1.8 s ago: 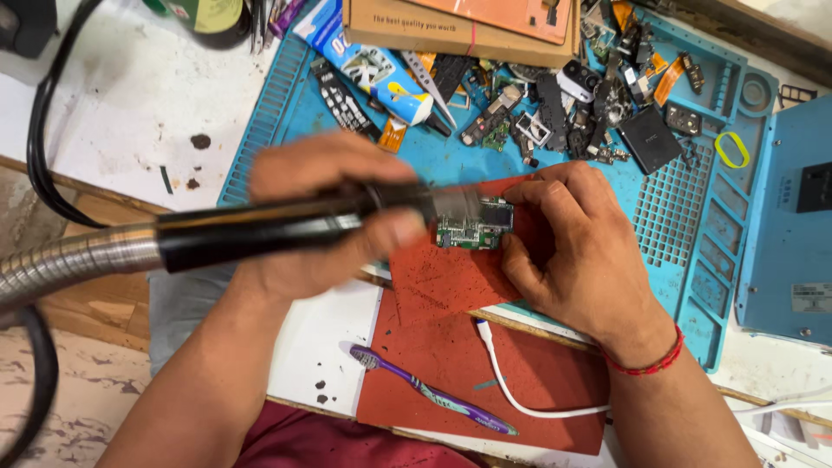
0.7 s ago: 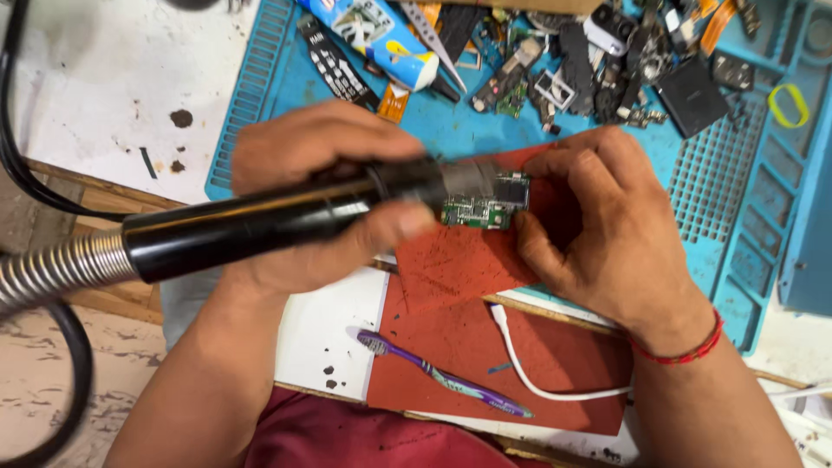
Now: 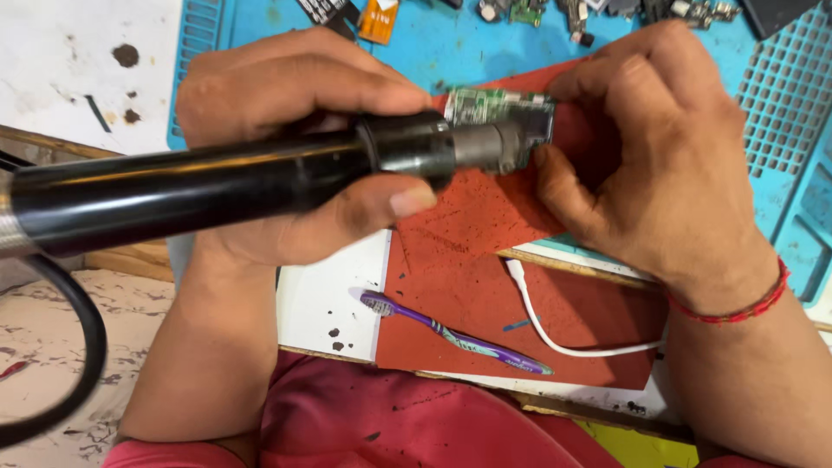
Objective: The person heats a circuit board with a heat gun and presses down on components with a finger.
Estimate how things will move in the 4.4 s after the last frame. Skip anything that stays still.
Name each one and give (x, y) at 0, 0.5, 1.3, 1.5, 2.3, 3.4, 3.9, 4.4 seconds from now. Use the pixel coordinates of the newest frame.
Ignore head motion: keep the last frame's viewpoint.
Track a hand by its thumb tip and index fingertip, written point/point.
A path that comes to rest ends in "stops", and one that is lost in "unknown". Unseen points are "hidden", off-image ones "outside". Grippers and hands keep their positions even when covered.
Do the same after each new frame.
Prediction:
black hot air gun with metal nozzle: (266, 179) (245, 187) (258, 193) (245, 180) (248, 179) (254, 184) (242, 196) (229, 186)
small green circuit board: (501, 127) (513, 133) (524, 142) (520, 141) (517, 143) (513, 140) (502, 157) (504, 168)
left hand: (417, 174)/(389, 93) (412, 205)/(397, 124) (417, 198)/(392, 115) (409, 237)/(399, 151) (408, 183)/(380, 107) (419, 198)/(394, 104) (391, 205)/(382, 122) (362, 194)/(369, 127)
right hand: (550, 152)/(573, 97) (508, 212)/(592, 144) (536, 209)/(544, 72) (545, 204)/(538, 83) (540, 204)/(542, 79) (507, 207)/(547, 83) (509, 220)/(526, 91) (534, 196)/(510, 116)

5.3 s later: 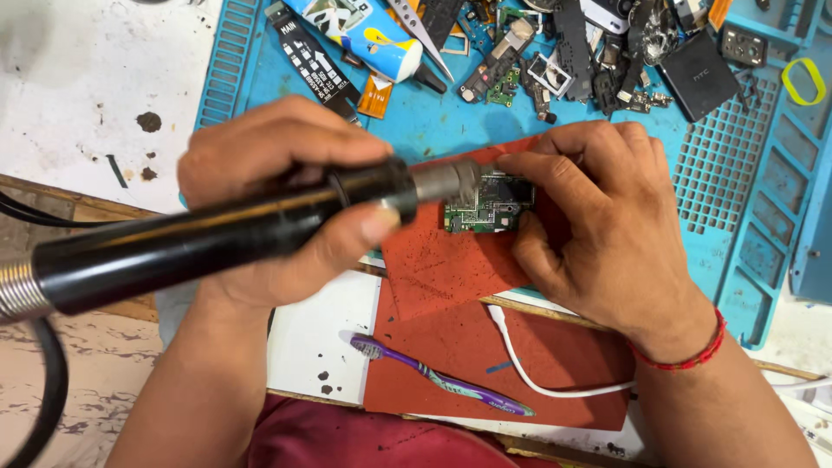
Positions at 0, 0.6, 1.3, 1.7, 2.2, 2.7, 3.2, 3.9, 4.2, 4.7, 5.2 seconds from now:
black hot air gun with metal nozzle: (260, 226) (263, 244) (254, 207) (275, 214) (275, 206) (287, 226) (290, 243) (260, 224) (263, 244) (271, 235) (265, 225)
small green circuit board: (489, 200) (484, 195) (488, 195) (483, 199) (484, 201) (476, 215) (478, 228) stops
left hand: (404, 227)/(386, 170) (395, 237)/(377, 169) (364, 190)/(358, 139) (375, 213)/(372, 165) (369, 186)/(365, 152) (376, 230)/(367, 182) (369, 262)/(372, 218) (354, 228)/(364, 182) (352, 267)/(365, 220) (357, 255)/(370, 215) (359, 241)/(368, 190)
right hand: (535, 222)/(515, 165) (530, 211)/(529, 159) (533, 212)/(529, 158) (533, 218)/(524, 160) (533, 218)/(523, 160) (518, 236)/(524, 180) (523, 257)/(542, 204) (523, 247)/(534, 188) (520, 248)/(533, 188) (524, 251)/(536, 197) (524, 253)/(538, 195)

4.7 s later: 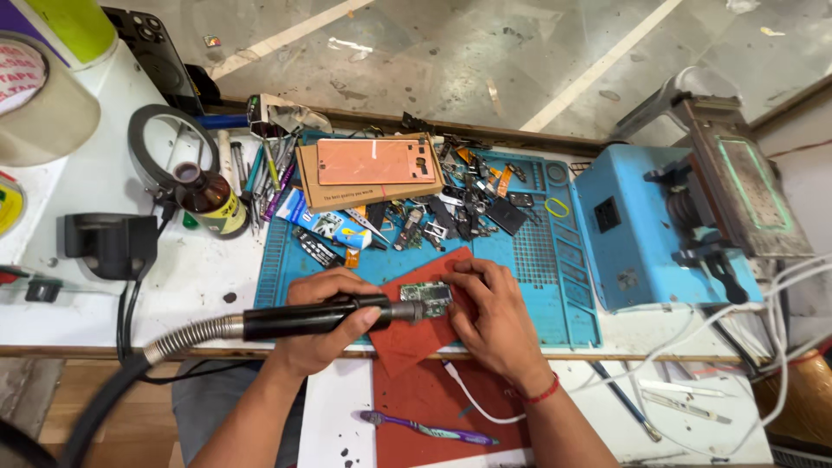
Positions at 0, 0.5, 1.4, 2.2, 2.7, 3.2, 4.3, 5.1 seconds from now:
left hand: (375, 314)/(375, 298) (374, 308)/(370, 289) (364, 289)/(354, 273) (377, 321)/(376, 297) (377, 313)/(373, 289) (376, 296)/(366, 272) (371, 295)/(367, 276) (377, 315)/(374, 286)

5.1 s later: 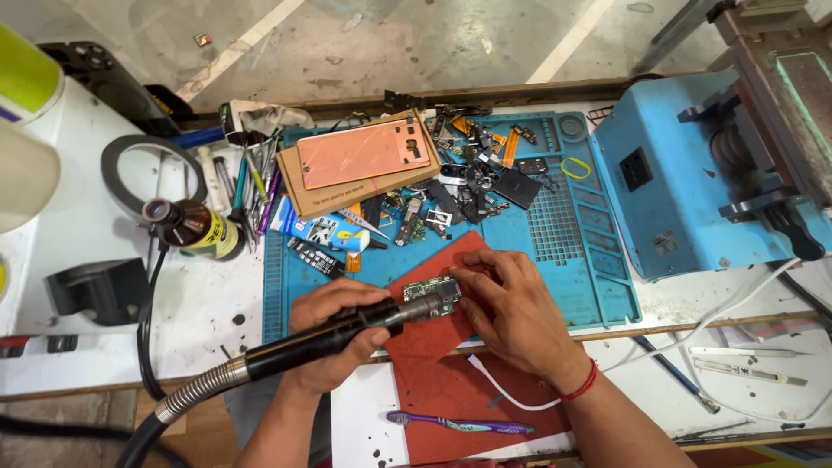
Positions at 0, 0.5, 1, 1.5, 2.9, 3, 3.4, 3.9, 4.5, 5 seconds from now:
black hot air gun with metal nozzle: (342, 334) (341, 335) (333, 333) (327, 340) (342, 336) (339, 331) (334, 339) (322, 330) (325, 336) (326, 336)
left hand: (382, 326)/(377, 294) (391, 334)/(383, 301) (382, 330)/(373, 297) (377, 334)/(371, 300) (392, 343)/(384, 302) (391, 327)/(378, 291) (387, 342)/(377, 302) (369, 314)/(365, 292) (374, 326)/(372, 305) (363, 326)/(371, 308)
right hand: (464, 303)/(453, 270) (464, 304)/(453, 273) (461, 305)/(451, 272) (462, 304)/(456, 272) (464, 307)/(455, 275) (464, 307)/(455, 275) (466, 308)/(459, 275) (444, 338)/(449, 278) (451, 323)/(433, 263) (457, 310)/(440, 252)

